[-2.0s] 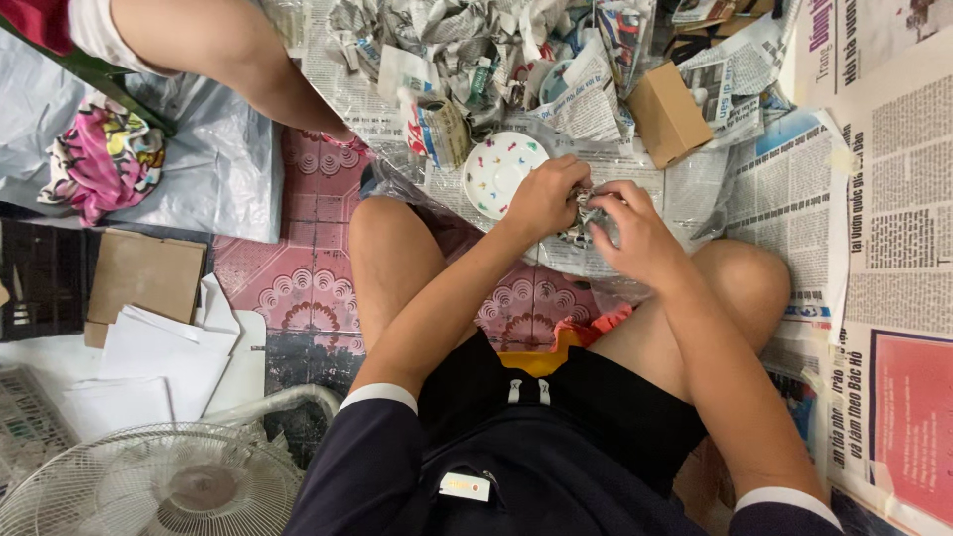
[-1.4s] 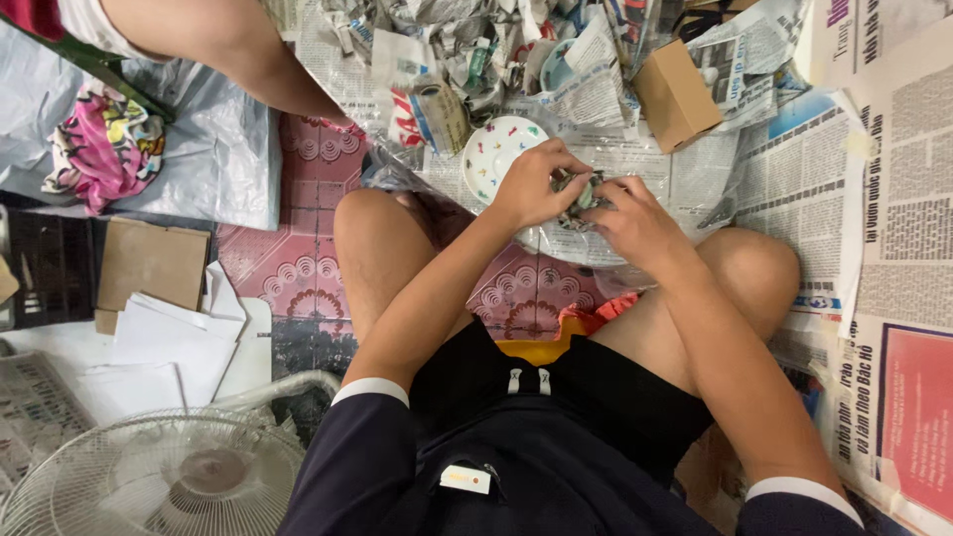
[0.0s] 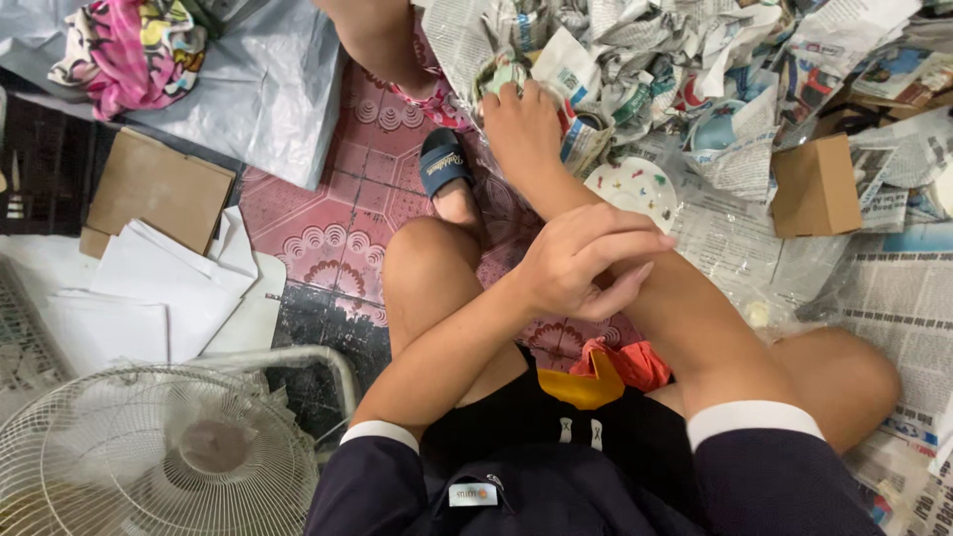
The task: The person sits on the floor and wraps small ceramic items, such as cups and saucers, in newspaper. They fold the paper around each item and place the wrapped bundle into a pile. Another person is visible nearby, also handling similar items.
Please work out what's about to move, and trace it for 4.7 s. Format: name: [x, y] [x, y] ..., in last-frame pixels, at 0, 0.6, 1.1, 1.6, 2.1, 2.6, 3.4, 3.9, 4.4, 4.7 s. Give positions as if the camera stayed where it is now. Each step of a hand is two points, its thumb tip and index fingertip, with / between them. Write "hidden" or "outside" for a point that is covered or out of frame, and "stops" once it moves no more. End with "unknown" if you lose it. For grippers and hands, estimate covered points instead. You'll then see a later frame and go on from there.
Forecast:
long newspaper strip: hidden outside outside outside [947, 10] [731, 257] [685, 219] [673, 188] [715, 236] [723, 261]
left hand: [644, 255]/[665, 234] [650, 233]/[668, 218] [707, 259]/[744, 254] [736, 266]/[779, 245] [709, 232]/[734, 205] [688, 283]/[704, 237] [605, 178]/[615, 167] [544, 140]/[548, 143] [643, 252]/[651, 248] [691, 349]/[722, 344]
right hand: [498, 115]/[498, 106] [518, 175]/[515, 146] [818, 76]/[828, 62] outside [949, 24]/outside [723, 245]/[731, 228] [730, 244]/[735, 217] [767, 230]/[791, 200] [747, 258]/[664, 257] [747, 225]/[725, 202]

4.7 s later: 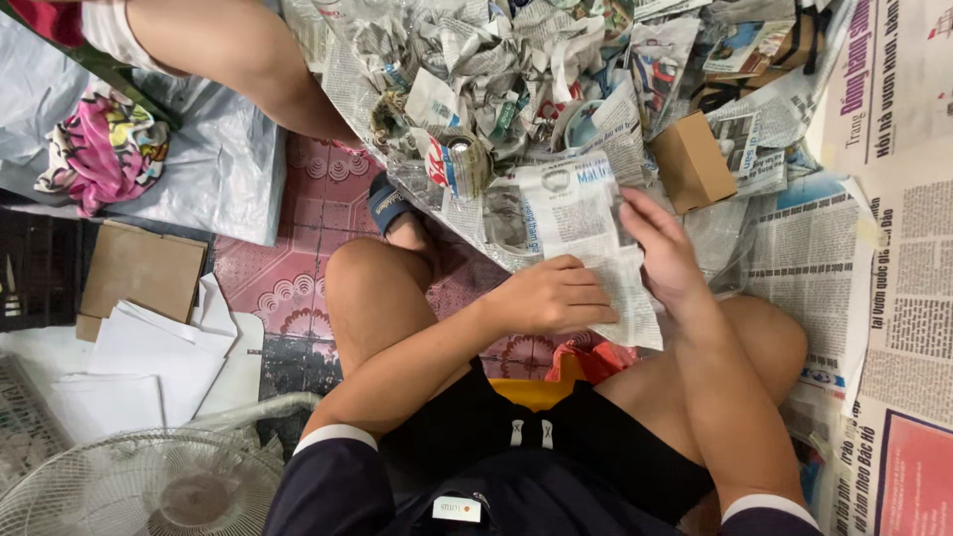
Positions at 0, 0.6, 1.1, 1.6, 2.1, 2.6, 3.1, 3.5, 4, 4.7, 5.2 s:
long newspaper strip: [587, 238] [631, 230] [645, 273] [691, 158] [684, 130] [667, 145] stops
torn newspaper piece with red lettering: hidden [528, 223] [525, 209] [516, 200] [531, 221] [547, 245] [560, 232] [551, 251] [563, 219] [579, 201] [561, 185]
left hand: [591, 323]/[614, 314] [531, 258]/[517, 196] [496, 226]/[499, 217] [489, 188]/[489, 190] [520, 203]/[524, 191] [547, 225]/[550, 219] [549, 247]/[539, 236] [542, 241]/[543, 226] [559, 203]/[558, 196] [558, 178]/[567, 179] [547, 160]/[551, 154]
right hand: [631, 210]/[615, 194] [684, 208]/[679, 191] [652, 269]/[667, 224] [710, 131]/[711, 103] [679, 156]/[694, 111] [571, 219]/[564, 212] [614, 194]/[619, 191] [576, 227]/[584, 213] [625, 96]/[625, 84] outside outside

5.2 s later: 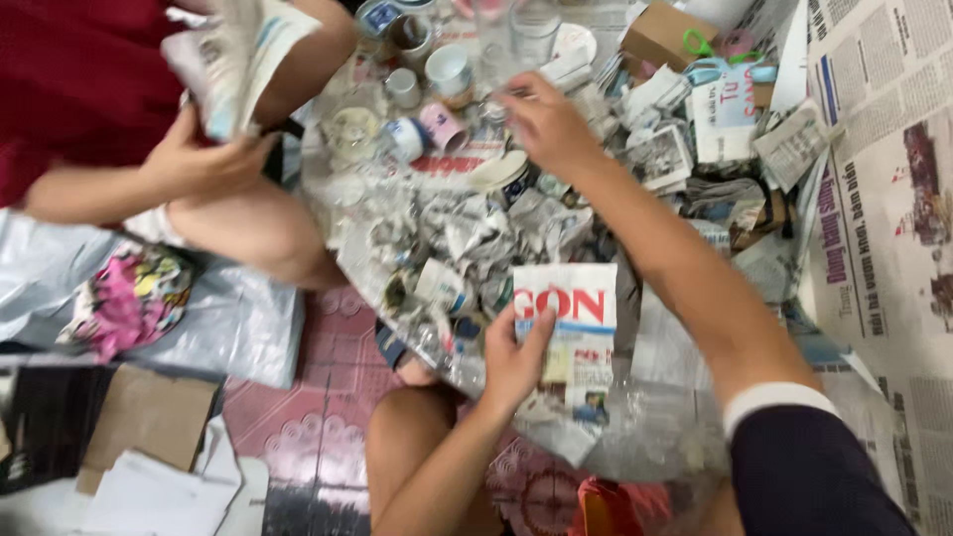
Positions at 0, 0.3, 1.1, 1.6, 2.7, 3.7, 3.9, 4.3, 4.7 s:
torn newspaper piece with red lettering: [566, 339] [564, 339] [590, 426] [586, 416] [581, 431] [591, 418] [589, 418] [587, 414] [617, 424]
small clear glass: [499, 104] [607, 232] [610, 404] [593, 394] [595, 396] [594, 398] [590, 397] [590, 397] [618, 416]
left hand: [549, 317]/[552, 307] [550, 325]/[546, 313] [583, 463]/[586, 417] [571, 416]/[577, 395] [558, 387]/[571, 367] [555, 389]/[569, 372] [544, 377]/[565, 370] [560, 397]/[560, 373] [579, 432]/[577, 396]
right hand: [515, 123]/[496, 99] [624, 244]/[630, 239] [641, 410]/[655, 425] [617, 451]/[646, 387] [606, 406]/[619, 390] [612, 409]/[628, 386] [611, 410]/[626, 387] [612, 415]/[635, 407] [628, 431]/[650, 418]

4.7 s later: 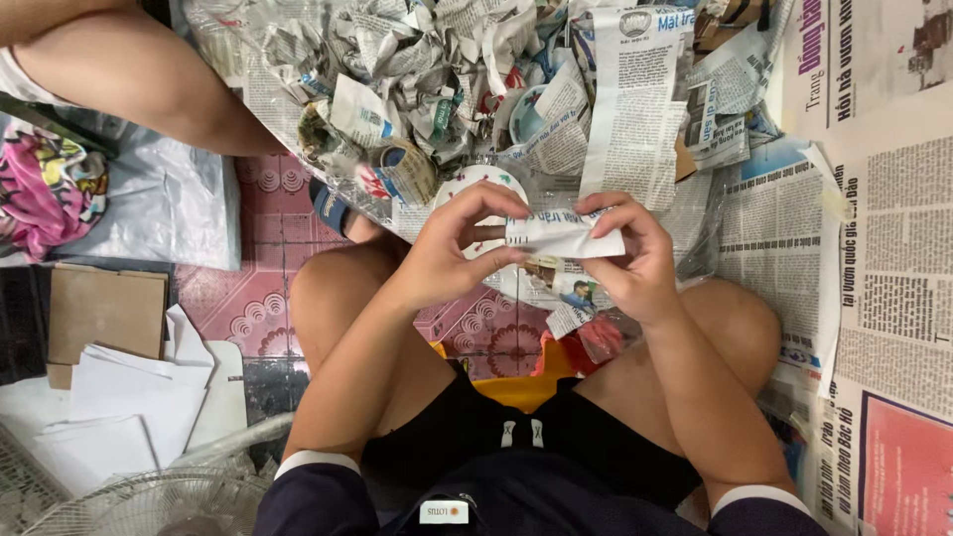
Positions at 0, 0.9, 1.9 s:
torn newspaper piece with red lettering: [563, 246] [544, 255] [549, 239]
small clear glass: [563, 235] [544, 249] [549, 238]
left hand: [522, 255]/[518, 216] [525, 268]/[535, 230] [518, 248]/[524, 207]
right hand: [577, 258]/[597, 237] [564, 268]/[573, 253] [558, 257]/[570, 222]

